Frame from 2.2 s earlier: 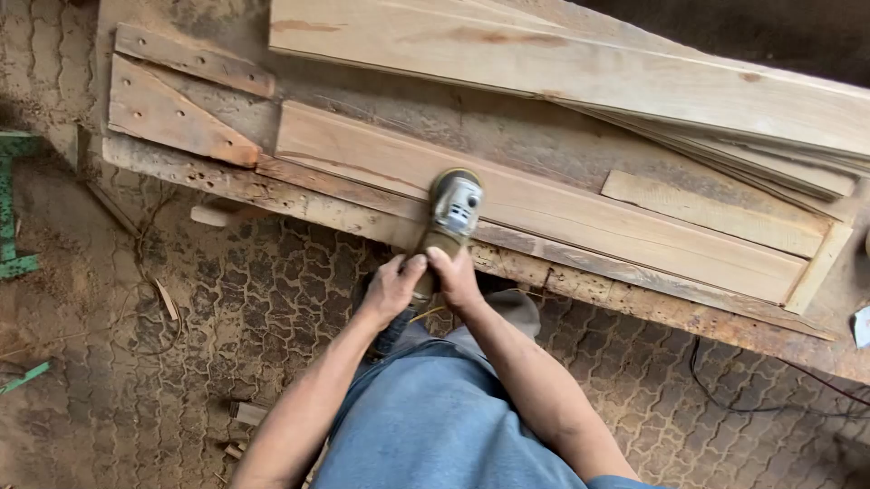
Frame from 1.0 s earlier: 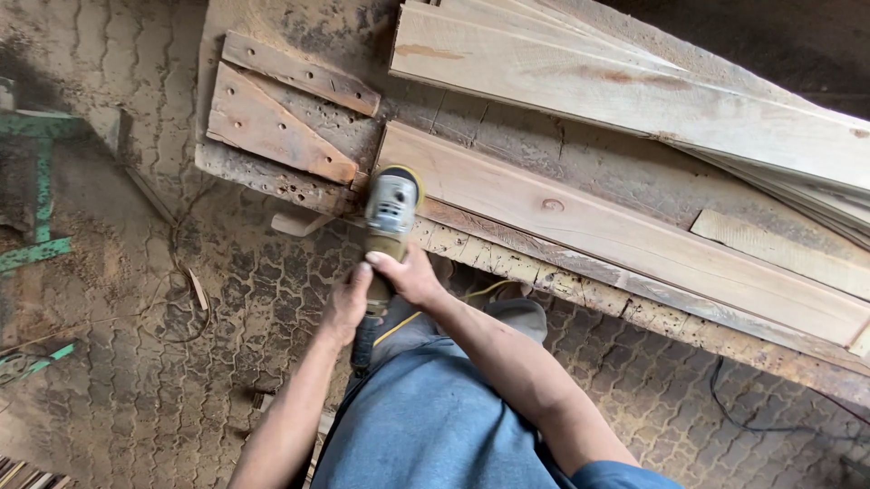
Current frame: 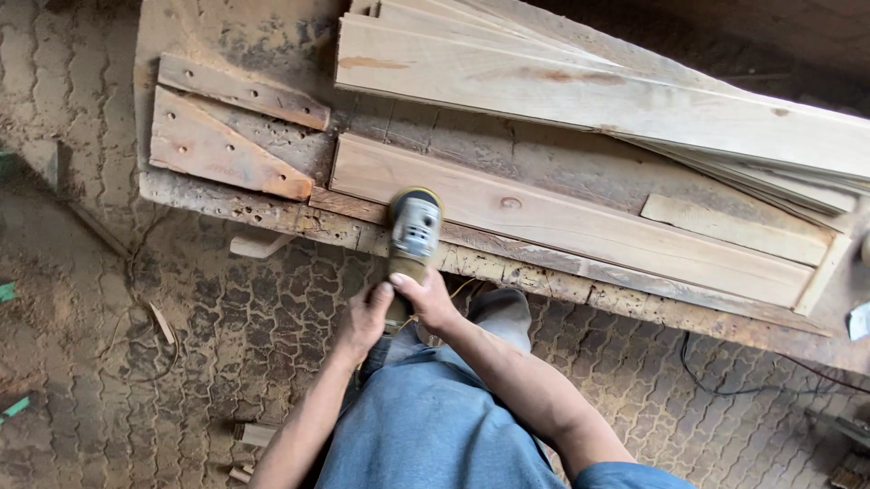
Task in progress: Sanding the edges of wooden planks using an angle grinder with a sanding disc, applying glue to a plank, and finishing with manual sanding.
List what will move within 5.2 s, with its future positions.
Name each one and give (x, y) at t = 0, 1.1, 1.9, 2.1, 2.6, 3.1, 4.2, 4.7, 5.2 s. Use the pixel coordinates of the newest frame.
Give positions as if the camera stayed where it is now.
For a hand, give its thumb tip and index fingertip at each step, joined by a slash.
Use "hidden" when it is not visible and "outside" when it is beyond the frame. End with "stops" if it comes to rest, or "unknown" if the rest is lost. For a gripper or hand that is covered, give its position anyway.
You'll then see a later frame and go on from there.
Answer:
angle grinder with sanding disc: (409, 249) (597, 273) (591, 284) (724, 308) outside (653, 341) (701, 329) (550, 328) (833, 409)
left hand: (399, 286)/(404, 288) (572, 292)/(538, 296) (531, 299)/(519, 301) (647, 317)/(617, 314) (819, 356)/(764, 355) (597, 359)/(572, 361) (638, 348)/(607, 351) (513, 354)/(487, 343) (659, 420)/(663, 403)
right hand: (390, 279)/(392, 271) (569, 281)/(560, 285) (535, 295)/(536, 278) (645, 310)/(635, 301) (843, 339)/(825, 346) (585, 353)/(583, 338) (630, 342)/(626, 327) (504, 345)/(498, 320) (744, 425)/(725, 357)

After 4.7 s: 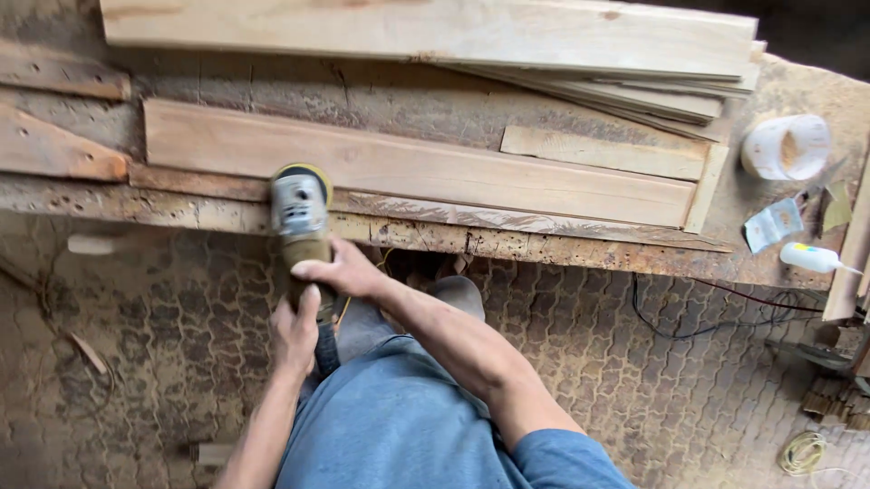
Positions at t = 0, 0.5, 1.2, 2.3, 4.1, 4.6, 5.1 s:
angle grinder with sanding disc: (304, 242) (498, 230) (798, 310) (856, 220) stops
pinkish wooden plank with a knot: (421, 166) (421, 166) (487, 166) (516, 307) outside (505, 466) outside
left hand: (316, 288)/(310, 287) (462, 328)/(469, 311) (512, 198)/(498, 150) (490, 352)/(475, 363) (520, 482)/outside (529, 459)/(519, 467) (577, 453)/(569, 457)
right hand: (295, 276)/(299, 256) (481, 299)/(476, 240) (763, 297)/(775, 306) (643, 297)/(639, 287) unknown

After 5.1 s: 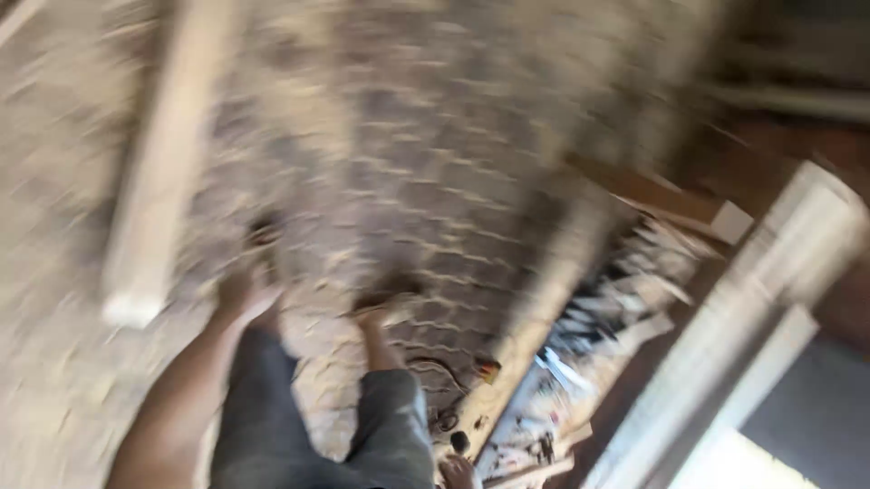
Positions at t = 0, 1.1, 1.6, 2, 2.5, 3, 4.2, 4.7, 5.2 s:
pale wooden plank with brown streaks: (812, 267) (812, 267) outside outside (801, 245) outside stops
left hand: (281, 282)/(263, 264) outside outside outside outside outside unknown
right hand: (439, 462)/(442, 447) outside/(842, 280) outside outside (821, 401)/(789, 384) outside outside outside outside

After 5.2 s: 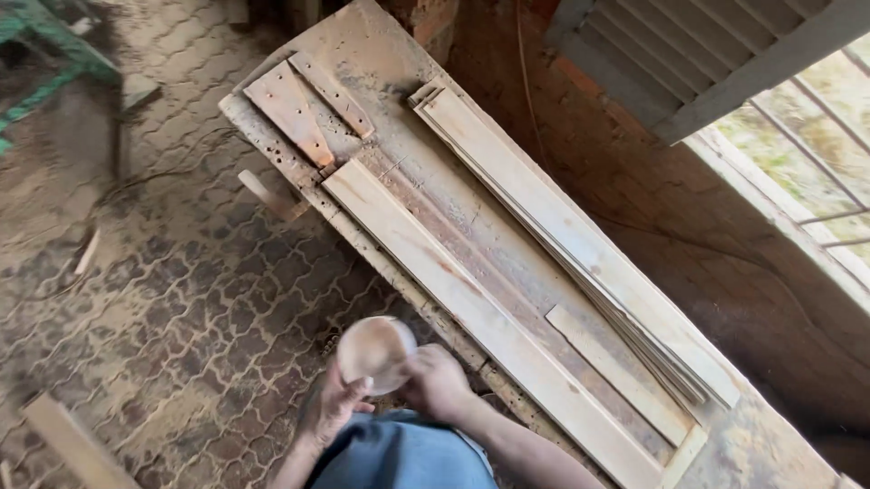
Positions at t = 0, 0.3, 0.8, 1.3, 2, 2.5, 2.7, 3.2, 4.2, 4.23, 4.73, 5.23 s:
white plastic tub of sawdust: (377, 356) (279, 285) (221, 192) (253, 56) outside outside outside outside (297, 17) (293, 19) (370, 69) hidden
left hand: (364, 381)/(361, 359) (274, 318)/(281, 299) (220, 257)/(226, 247) (254, 102)/(257, 106) (331, 20)/(340, 14) (327, 28)/(342, 26) (326, 25)/(339, 25) outside/(330, 6) (276, 17)/(288, 26) (272, 17)/(283, 26) (353, 71)/(347, 72) (357, 322)/(368, 310)
right hand: (410, 387)/(406, 371) (370, 302)/(382, 258) (446, 211)/(474, 193) (371, 129)/(404, 106) (321, 58)/(356, 36) (318, 54)/(368, 49) (328, 30)/(368, 30) (344, 23)/(356, 27) (245, 30)/(246, 39) (241, 46)/(244, 59) (200, 396)/(197, 398) (234, 425)/(230, 450)

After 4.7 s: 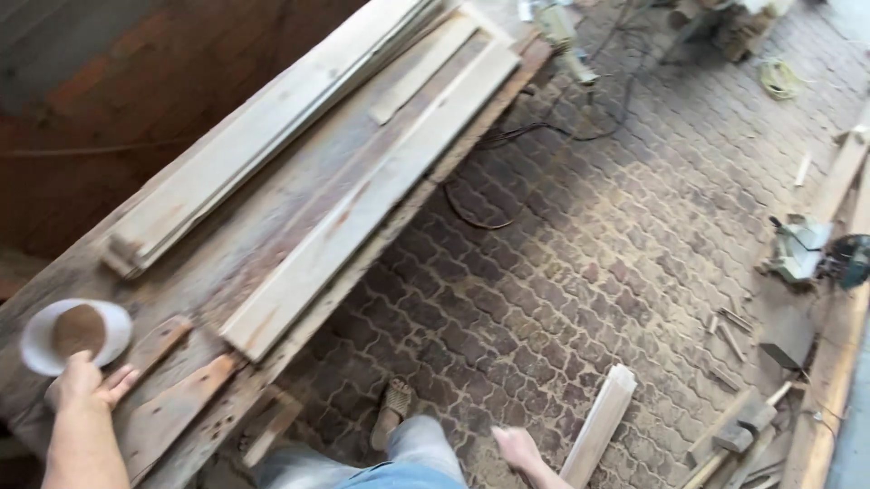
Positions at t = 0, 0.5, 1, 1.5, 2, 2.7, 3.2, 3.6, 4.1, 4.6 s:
angle grinder with sanding disc: (560, 30) (560, 30) (560, 30) (560, 30) (560, 30) (620, 37) (563, 146) (512, 224) (498, 236) (491, 168)
pale wooden plank with brown streaks: (378, 197) (378, 197) (414, 181) (422, 151) (427, 125) (419, 123) (419, 123) (419, 123) (419, 123) (432, 129)
left hand: (83, 358)/(82, 367) (429, 299)/(415, 290) (422, 211)/(407, 194) (412, 185)/(407, 173) (437, 164)/(423, 160) (557, 154)/(537, 164) (561, 146)/(527, 157) (505, 222)/(492, 244) (482, 223)/(478, 261) (516, 179)/(494, 202)
right hand: (494, 438)/(495, 440) (512, 401)/(528, 401) (565, 199)/(573, 192) (564, 78)/(558, 67) (566, 46)/(578, 20) (602, 51)/(593, 58) (597, 161)/(544, 149) (563, 202)/(528, 195) (544, 194)/(509, 195) (486, 113)/(444, 90)

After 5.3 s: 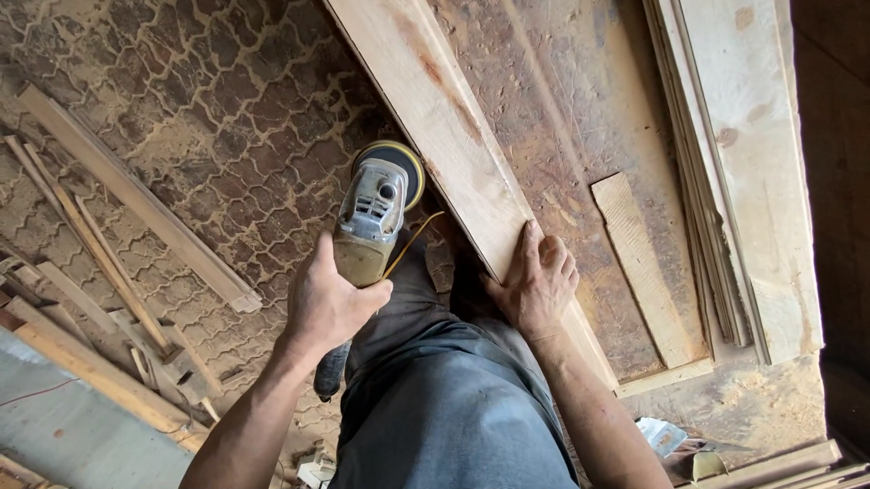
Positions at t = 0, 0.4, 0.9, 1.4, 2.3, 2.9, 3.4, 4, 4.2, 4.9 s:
angle grinder with sanding disc: (364, 242) (356, 251) (362, 279) (369, 278) (374, 274) (380, 273) (382, 272) (333, 230) (350, 241) (372, 238)
pale wooden plank with brown streaks: (469, 170) (481, 176) (462, 196) (422, 209) (423, 215) (426, 207) (428, 205) (432, 193) (438, 194) (443, 194)
left hand: (394, 286)/(349, 240) (399, 272)/(372, 230) (331, 282)/(385, 266) (311, 289)/(369, 271) (316, 287)/(370, 272) (324, 287)/(375, 274) (330, 284)/(376, 274) (336, 260)/(310, 217) (360, 284)/(311, 246) (374, 278)/(334, 244)
right hand: (484, 278)/(530, 219) (484, 276)/(532, 220) (461, 276)/(500, 231) (415, 244)/(445, 193) (420, 244)/(451, 197) (420, 236)/(452, 188) (421, 230)/(452, 182) (427, 248)/(465, 179) (433, 246)/(470, 177) (439, 245)/(472, 175)

